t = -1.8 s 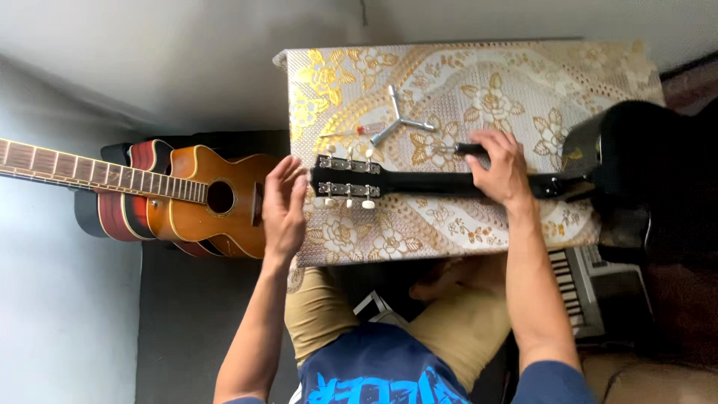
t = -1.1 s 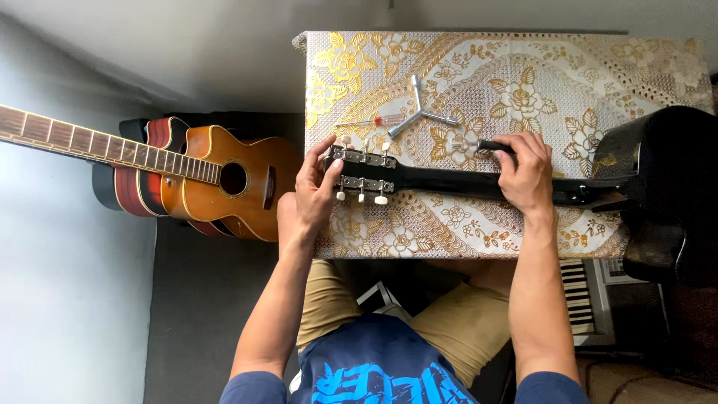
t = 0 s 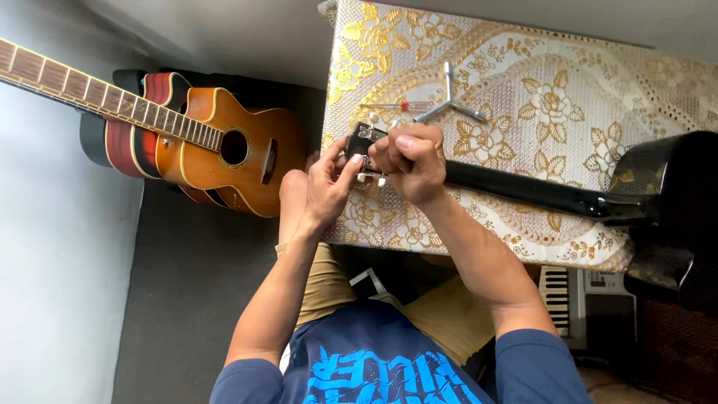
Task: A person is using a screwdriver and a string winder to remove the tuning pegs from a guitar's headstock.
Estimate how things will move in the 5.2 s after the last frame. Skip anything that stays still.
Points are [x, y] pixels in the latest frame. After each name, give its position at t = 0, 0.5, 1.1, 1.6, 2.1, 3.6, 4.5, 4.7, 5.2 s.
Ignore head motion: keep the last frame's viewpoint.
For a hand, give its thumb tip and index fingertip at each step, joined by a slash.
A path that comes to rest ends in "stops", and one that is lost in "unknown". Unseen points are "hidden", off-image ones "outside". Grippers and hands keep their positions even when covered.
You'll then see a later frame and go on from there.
black-handled screwdriver: hidden hidden [370, 166] [379, 168] [394, 165] hidden [394, 161] stops
right hand: [401, 140]/[414, 168] [403, 137]/[411, 166] [406, 134]/[390, 180] [401, 154]/[391, 151] [387, 166]/[395, 152] [407, 139]/[390, 181] [389, 165]/[401, 158] [392, 167]/[399, 161] [393, 167]/[407, 156]

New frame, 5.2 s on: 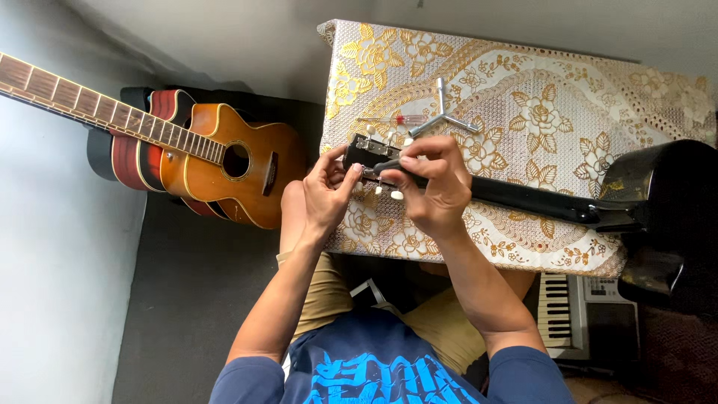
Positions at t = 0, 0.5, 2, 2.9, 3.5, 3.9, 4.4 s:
left hand: [355, 168]/[346, 146] [357, 167]/[348, 147] [372, 177]/[373, 166] stops

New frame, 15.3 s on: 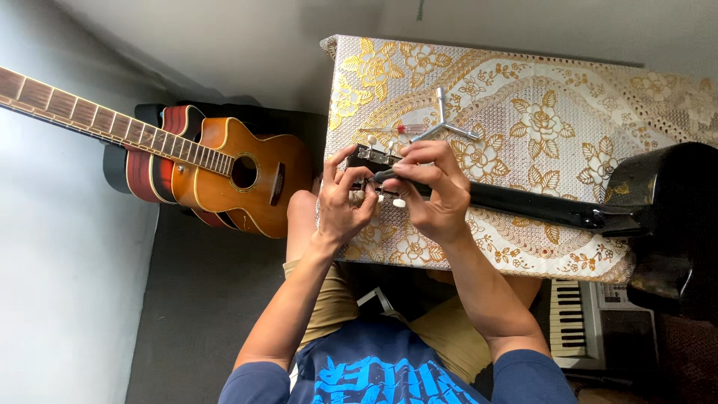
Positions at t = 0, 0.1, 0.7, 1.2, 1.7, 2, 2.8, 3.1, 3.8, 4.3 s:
black-handled screwdriver: [386, 175] [387, 174] [391, 170] [397, 170] [475, 160] [491, 166] stops
small metal tuner gear with screw: hidden hidden hidden hidden hidden hidden [361, 179] [364, 179] [376, 198] [383, 200]
left hand: [369, 187]/[371, 177] [369, 187]/[371, 178] [369, 187]/[370, 178] [372, 187]/[374, 176] [371, 184]/[370, 171] [372, 184]/[369, 171] [360, 195]/[356, 163] [355, 192]/[342, 150] [373, 205]/[376, 196] [377, 205]/[380, 199]
right hand: [385, 183]/[393, 167] [390, 176]/[393, 164] [386, 175]/[398, 164] [398, 172]/[399, 161] [461, 156]/[456, 153] [417, 172]/[412, 170] [370, 183]/[373, 185] [373, 181]/[374, 183] [381, 200]/[381, 198] [389, 203]/[389, 204]

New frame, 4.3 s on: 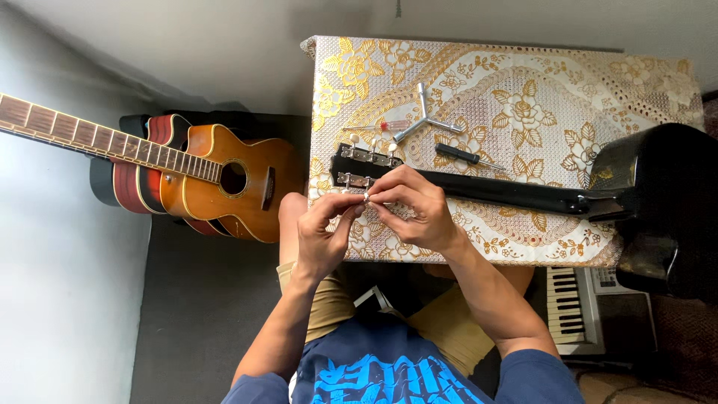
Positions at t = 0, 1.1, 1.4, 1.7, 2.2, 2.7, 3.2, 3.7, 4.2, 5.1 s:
black-handled screwdriver: [470, 157] [470, 157] [466, 156] [463, 156] [459, 199] [437, 196] [430, 212] [427, 212] [432, 215] [422, 209]
small metal tuner gear with screw: [366, 200] [381, 204] [377, 206] [376, 210] [388, 220] [385, 222] [383, 223] [383, 224] [377, 223] [367, 218]
left hand: [360, 205]/[362, 199] [374, 209]/[380, 204] [373, 209]/[381, 204] [376, 213]/[380, 205] [387, 222]/[389, 212] [384, 225]/[386, 216] [382, 227]/[384, 215] [382, 227]/[382, 218] [376, 222]/[375, 220] [363, 217]/[365, 218]
right hand: [370, 202]/[371, 203] [382, 207]/[376, 194] [405, 188]/[406, 171] [458, 161]/[458, 146] [461, 201]/[513, 150] [440, 202]/[475, 155] [434, 220]/[464, 187] [439, 215]/[466, 187] [447, 206]/[461, 183] [438, 213]/[443, 201]

